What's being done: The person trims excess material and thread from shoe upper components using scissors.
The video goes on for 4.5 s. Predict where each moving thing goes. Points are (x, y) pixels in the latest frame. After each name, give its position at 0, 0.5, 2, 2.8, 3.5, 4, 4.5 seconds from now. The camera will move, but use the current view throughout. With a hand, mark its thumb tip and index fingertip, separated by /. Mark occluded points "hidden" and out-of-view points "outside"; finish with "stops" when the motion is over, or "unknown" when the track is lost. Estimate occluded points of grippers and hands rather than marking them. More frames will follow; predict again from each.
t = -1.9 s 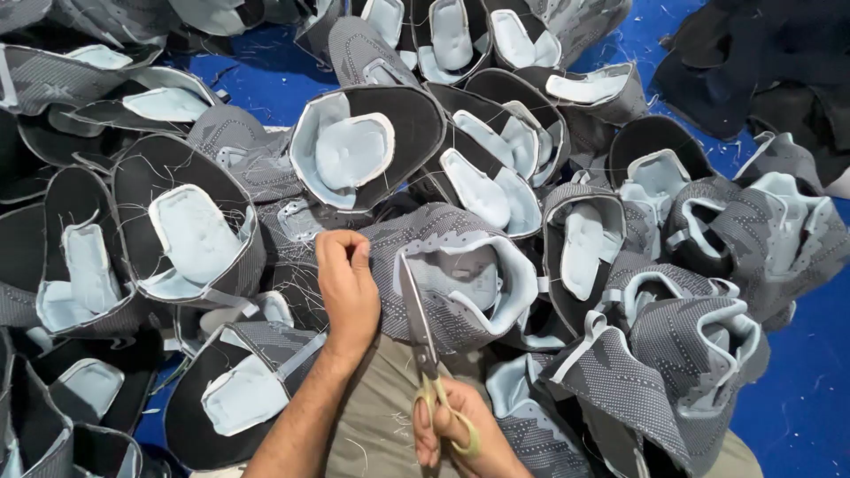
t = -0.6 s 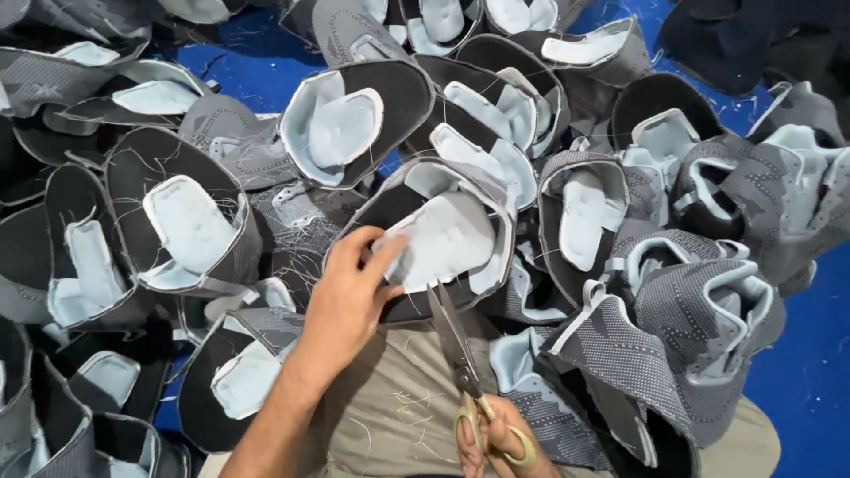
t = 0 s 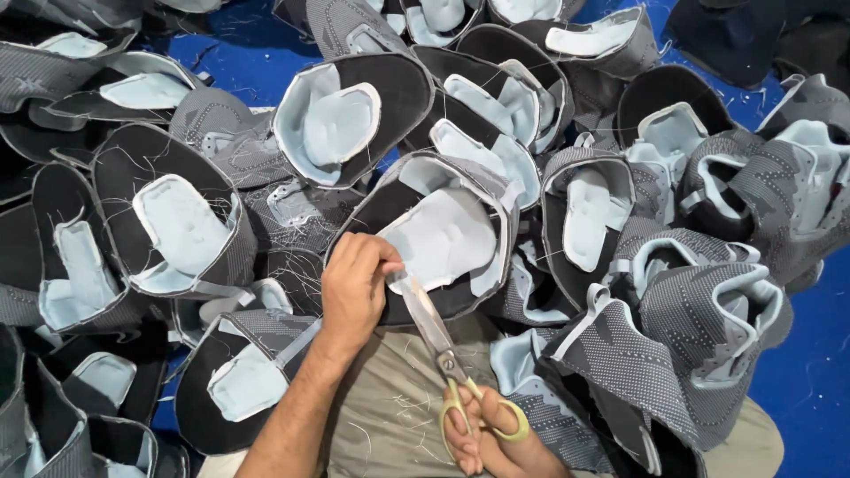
scissors with yellow handles: (449, 362) (442, 352) (436, 357) (459, 347) (491, 345) (485, 327) (476, 305)
left hand: (398, 261)/(388, 257) (391, 247)/(383, 250) (395, 238)/(384, 206) (407, 252)/(395, 246) (445, 253)/(459, 216) (456, 222)/(452, 218) (453, 220)/(442, 218)
right hand: (495, 392)/(456, 417) (479, 382)/(454, 414) (447, 397)/(450, 426) (517, 393)/(458, 401) (514, 380)/(477, 395) (505, 360)/(472, 386) (488, 331)/(473, 363)

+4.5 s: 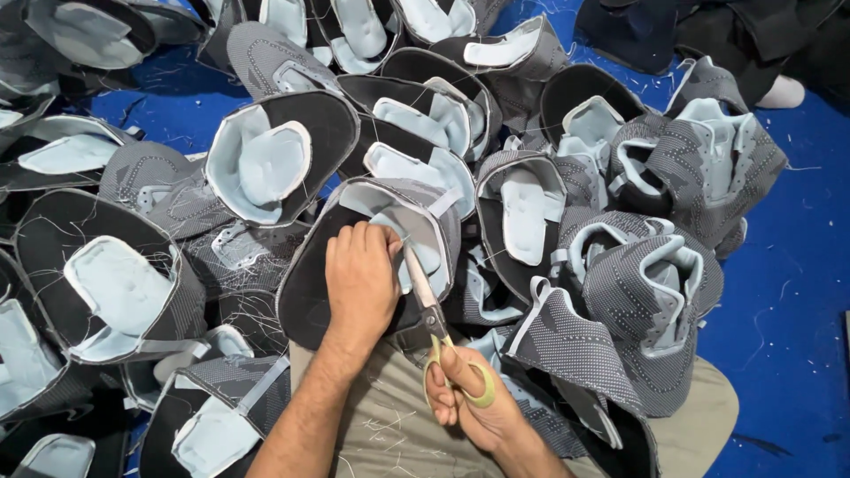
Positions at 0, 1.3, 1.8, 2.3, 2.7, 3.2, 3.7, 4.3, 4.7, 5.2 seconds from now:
scissors with yellow handles: (436, 324) (443, 327) (440, 330) (436, 332) (451, 336) (451, 331) (448, 329) (444, 328) (444, 342) (468, 358)
gray knit shoe upper: (372, 262) (382, 259) (382, 258) (382, 259) (381, 259) (379, 261) (378, 264) (377, 263) (376, 264) (392, 262)
left hand: (400, 244)/(389, 244) (397, 250)/(396, 247) (398, 248)/(394, 247) (397, 244)/(390, 244) (408, 253)/(405, 244) (406, 256)/(402, 246) (405, 255)/(399, 247) (405, 253)/(398, 245) (395, 254)/(387, 252) (362, 254)/(332, 227)
right hand: (449, 348)/(440, 382) (463, 355)/(448, 386) (461, 356)/(446, 388) (464, 354)/(443, 391) (473, 366)/(449, 394) (481, 354)/(455, 390) (474, 351)/(454, 389) (475, 353)/(454, 387) (480, 366)/(453, 397) (478, 402)/(466, 420)

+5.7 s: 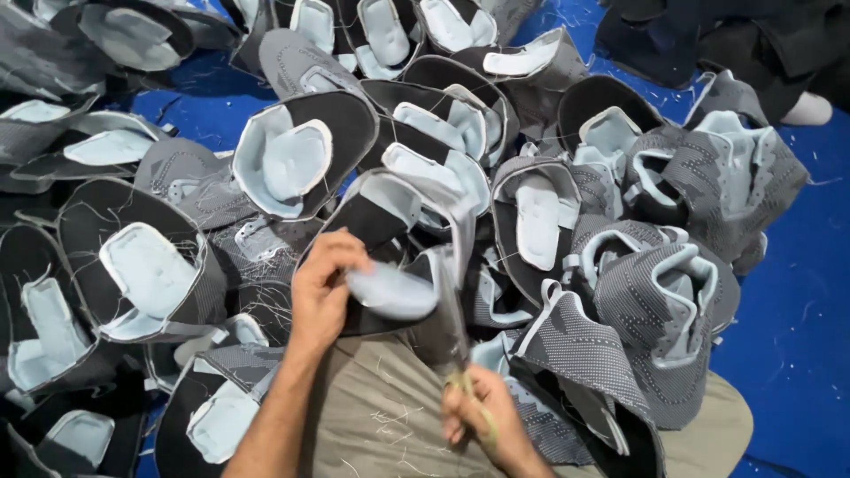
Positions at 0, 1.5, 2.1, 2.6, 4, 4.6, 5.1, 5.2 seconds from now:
scissors with yellow handles: (458, 351) (429, 402) (441, 372) (497, 367) (452, 333) (499, 305) stops
gray knit shoe upper: (392, 252) (394, 264) (395, 266) (399, 270) (402, 292) (421, 283) (430, 292) (428, 293)
left hand: (360, 271)/(352, 260) (343, 314)/(337, 321) (346, 317)/(338, 321) (324, 306)/(317, 299) (362, 312)/(330, 287) (345, 361)/(337, 331) (392, 291)/(381, 288) (335, 277)/(330, 280)
right hand: (450, 393)/(452, 399) (463, 437)/(454, 452) (432, 409)/(476, 400) (463, 405)/(478, 406) (435, 376)/(471, 363) (457, 321)/(460, 298) stops

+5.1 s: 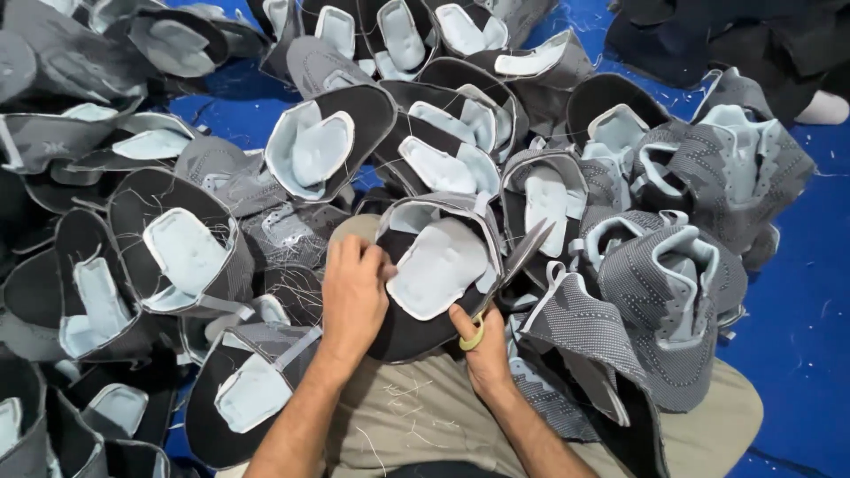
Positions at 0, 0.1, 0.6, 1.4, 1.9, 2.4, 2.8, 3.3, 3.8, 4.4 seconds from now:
scissors with yellow handles: (495, 289) (497, 293) (491, 290) (461, 335) (478, 336) (492, 324) (489, 311) (453, 341) (490, 320) (448, 325)
gray knit shoe upper: (428, 276) (427, 279) (434, 276) (425, 273) (412, 277) (372, 206) (383, 263) (356, 237) hidden hidden
gray knit shoe upper: (327, 139) (327, 139) (327, 139) (327, 139) (327, 139) (327, 139) (327, 139) (327, 139) (327, 139) (305, 137)
left hand: (391, 272)/(381, 268) (339, 258)/(334, 260) (435, 280)/(412, 258) (407, 272)/(391, 277) (388, 266)/(349, 239) (321, 251)/(300, 242) (327, 308)/(335, 297) (316, 266)/(300, 245) (369, 187)/(375, 149) (315, 176)/(308, 159)
right hand: (452, 307)/(457, 288) (455, 308)/(455, 291) (452, 310)/(459, 294) (490, 378)/(467, 386) (484, 379)/(474, 383) (468, 356)/(468, 363) (459, 335)/(455, 337) (432, 344)/(455, 330) (466, 343)/(472, 348) (438, 365)/(445, 368)

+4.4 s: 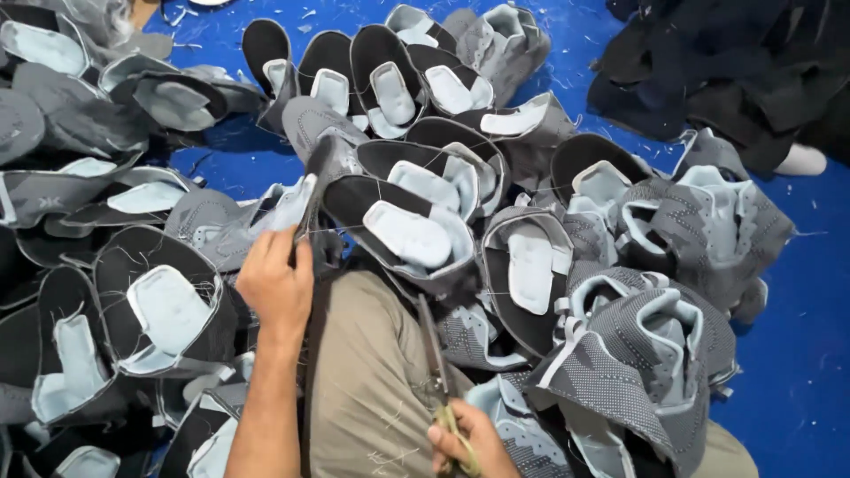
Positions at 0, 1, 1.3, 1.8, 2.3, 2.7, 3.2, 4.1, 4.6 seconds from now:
scissors with yellow handles: (441, 388) (393, 370) (458, 373) (432, 429) (403, 420) (403, 415) (387, 400) (452, 419) (434, 439)
gray knit shoe upper: (295, 206) (159, 301) (368, 311) (365, 302) (365, 302) (371, 300) (371, 301) (360, 316) (366, 302)
left hand: (304, 241)/(298, 225) (130, 379)/(117, 346) (366, 372)/(387, 378) (352, 365)/(320, 329) (339, 335)/(328, 333) (298, 328)/(296, 324) (319, 326)/(313, 326) (352, 393)/(349, 378) (354, 350)/(346, 316)
right hand: (431, 432)/(439, 434) (367, 401)/(378, 416) (432, 399)/(438, 407) outside (438, 448)/outside (424, 452)/outside (411, 425)/(410, 458) (432, 470)/(442, 465) outside

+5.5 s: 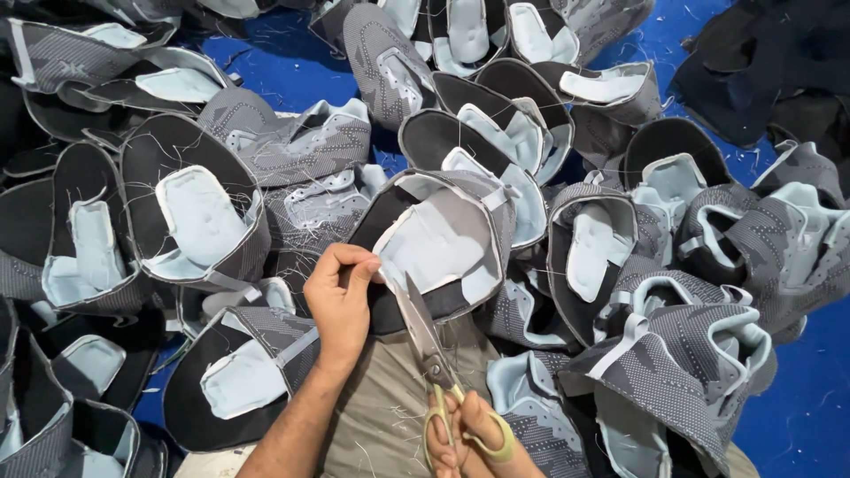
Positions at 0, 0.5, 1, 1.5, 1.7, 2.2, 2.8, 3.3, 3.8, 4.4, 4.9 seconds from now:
scissors with yellow handles: (436, 368) (444, 361) (464, 361) (464, 351) (472, 349) (466, 316) (479, 358) (447, 383) (454, 414) (458, 411) (453, 386)
left hand: (375, 257)/(372, 264) (305, 241)/(288, 229) (429, 241)/(438, 229) (449, 236)/(447, 215) (446, 240)/(452, 226) (427, 229)/(430, 223) (418, 238)/(424, 214) (361, 299)/(375, 290) (381, 304)/(375, 298) (379, 300)/(371, 296) (395, 308)/(387, 303)
right hand: (475, 395)/(443, 427) (470, 401)/(454, 424) (498, 408)/(458, 422) (480, 384)/(461, 412) (489, 386)/(466, 409) (481, 345)/(464, 372) (476, 399)/(464, 409) (430, 428)/(447, 425) (504, 466)/outside (463, 469)/(444, 451) (430, 435)/(480, 420)

